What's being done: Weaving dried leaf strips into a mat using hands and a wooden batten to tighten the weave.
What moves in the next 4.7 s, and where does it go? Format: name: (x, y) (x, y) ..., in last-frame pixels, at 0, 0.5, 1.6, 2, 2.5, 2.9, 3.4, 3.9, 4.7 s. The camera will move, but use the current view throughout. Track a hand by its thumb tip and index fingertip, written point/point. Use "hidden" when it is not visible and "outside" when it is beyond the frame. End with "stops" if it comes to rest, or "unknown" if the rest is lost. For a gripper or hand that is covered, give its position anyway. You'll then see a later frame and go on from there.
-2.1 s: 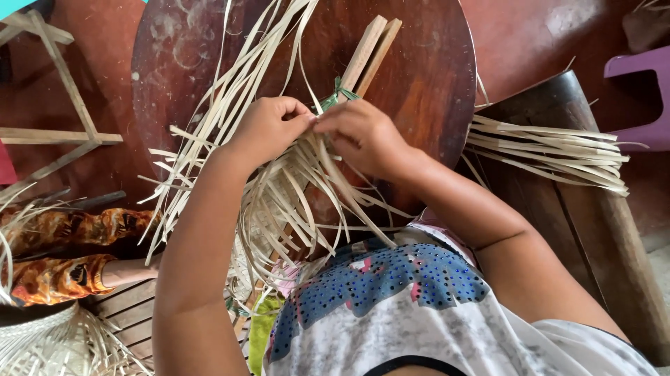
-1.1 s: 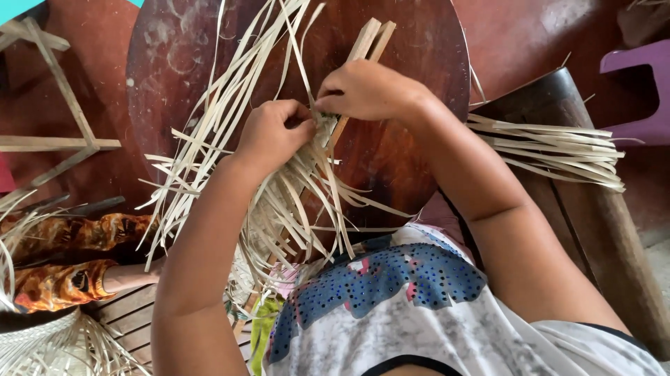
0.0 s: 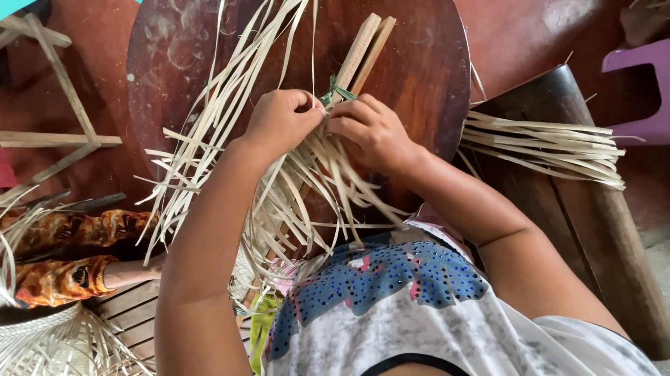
left hand: (318, 117)/(311, 131) (314, 116)/(311, 126) (318, 129)/(312, 126) (304, 125)/(300, 120) (289, 123)/(300, 126) (304, 122)/(299, 127) (296, 132)/(301, 119) (299, 133)/(297, 115) (317, 123)/(319, 128)
right hand: (329, 127)/(326, 127) (330, 132)/(327, 134) (324, 119)/(328, 106) (312, 115)/(315, 111) (308, 122)/(305, 116) (310, 119)/(310, 114) (315, 127)/(312, 121) (313, 127)/(306, 120) (331, 112)/(337, 104)

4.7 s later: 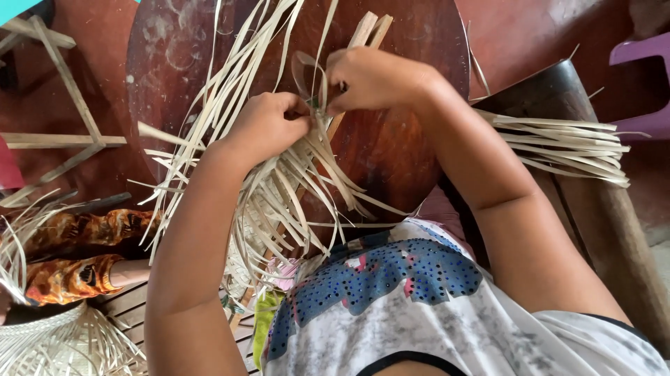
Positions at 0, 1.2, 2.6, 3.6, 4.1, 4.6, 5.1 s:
left hand: (313, 124)/(315, 128) (313, 126)/(307, 118) (310, 111)/(312, 110) (310, 112)/(307, 114) (309, 110)/(309, 112) (312, 114)/(311, 111) (297, 115)/(296, 124)
right hand: (327, 112)/(333, 104) (317, 113)/(315, 104) (326, 113)/(316, 88) (326, 114)/(317, 97) (320, 112)/(317, 99) (323, 111)/(315, 94) (322, 109)/(311, 94)

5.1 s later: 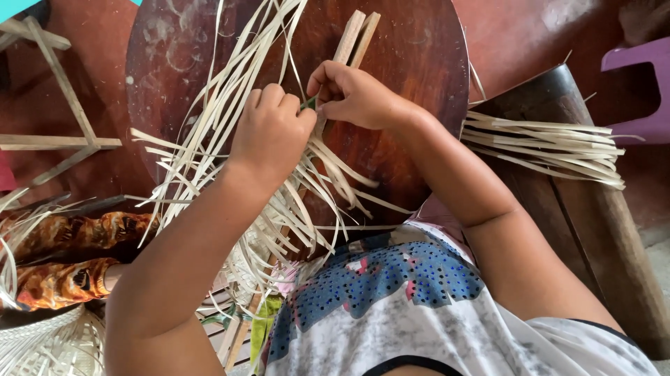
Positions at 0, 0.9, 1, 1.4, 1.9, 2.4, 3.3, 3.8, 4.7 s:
right hand: (324, 112)/(313, 97) (316, 111)/(316, 111) (316, 111)/(316, 112) (318, 104)/(316, 111) (320, 111)/(322, 113) (312, 125)/(311, 117) (308, 47)/(302, 50) (302, 111)/(311, 108) (303, 99)/(298, 92)

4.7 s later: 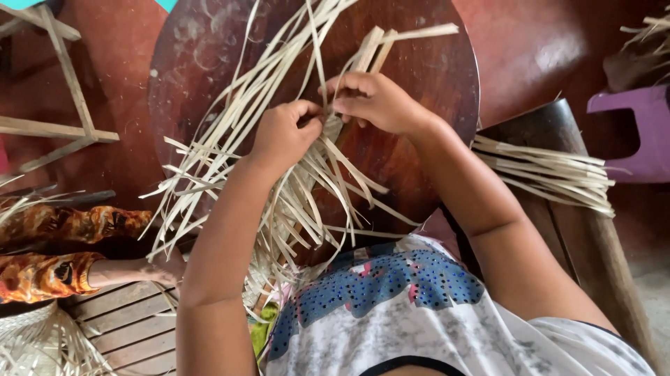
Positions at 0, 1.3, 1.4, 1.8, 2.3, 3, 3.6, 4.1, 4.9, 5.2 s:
woven leaf mat clamped in wooden battens: (301, 188) (286, 199) (289, 196) (295, 190) (294, 192) (289, 193) (291, 188) (290, 189) (293, 181) (291, 178)
left hand: (324, 127)/(327, 122) (319, 127)/(326, 122) (319, 128)/(326, 123) (320, 126)/(326, 121) (319, 126)/(325, 121) (319, 125)/(326, 123) (316, 123)/(324, 113) (300, 98)/(301, 99) (284, 102)/(287, 85) (317, 111)/(322, 105)
right hand: (333, 104)/(327, 98) (325, 68)/(308, 86) (329, 67)/(311, 75) (335, 72)/(329, 68) (316, 82)/(313, 73) (332, 99)/(329, 89) (315, 71)/(313, 79) (305, 86)/(303, 91) (358, 141)/(351, 92) (319, 125)/(318, 114)

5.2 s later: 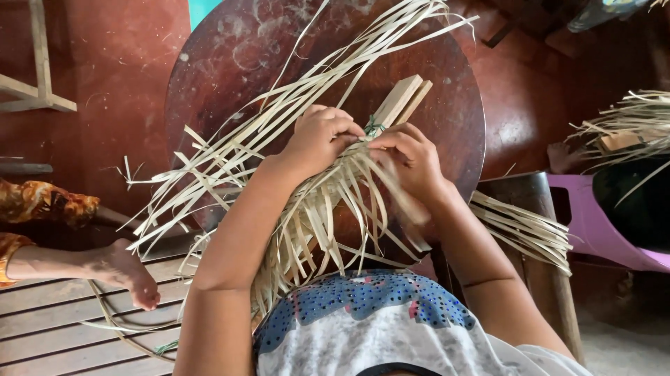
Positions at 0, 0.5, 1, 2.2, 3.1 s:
woven leaf mat clamped in wooden battens: (319, 194) (319, 194) (319, 196) (302, 210) (334, 199)
left hand: (354, 137)/(360, 132) (351, 134)/(351, 133) (343, 130)/(346, 128) (272, 314)/(261, 284) (303, 301)/(288, 259)
right hand: (366, 151)/(367, 141) (374, 149)/(374, 146) (364, 130)/(365, 123) (377, 211)/(400, 168) (308, 178)/(286, 174)

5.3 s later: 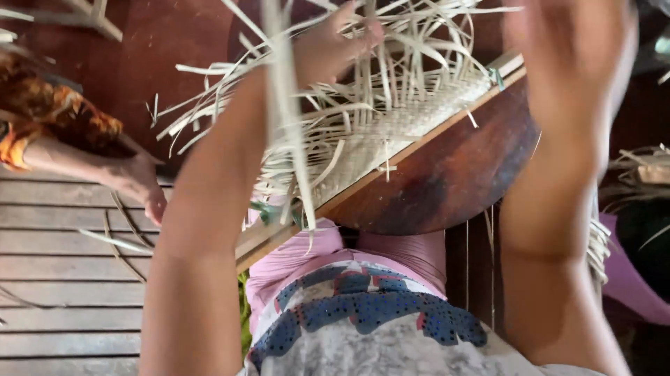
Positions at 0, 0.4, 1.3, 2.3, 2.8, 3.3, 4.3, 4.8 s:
woven leaf mat clamped in wooden battens: (382, 141) (379, 143) (390, 139) (373, 128) (397, 59) outside outside (368, 115)
left hand: (379, 31)/outside (287, 107)/(306, 126) (324, 219)/(322, 169) (291, 248)/(281, 226) (352, 237)/(351, 198) (333, 64)/(335, 19) outside (351, 166)/(352, 147)
right hand: outside/(531, 16) (427, 206)/(416, 194) (408, 203)/(399, 167) (391, 179)/(388, 154) (407, 87)/(453, 15) outside outside (491, 158)/(467, 121)

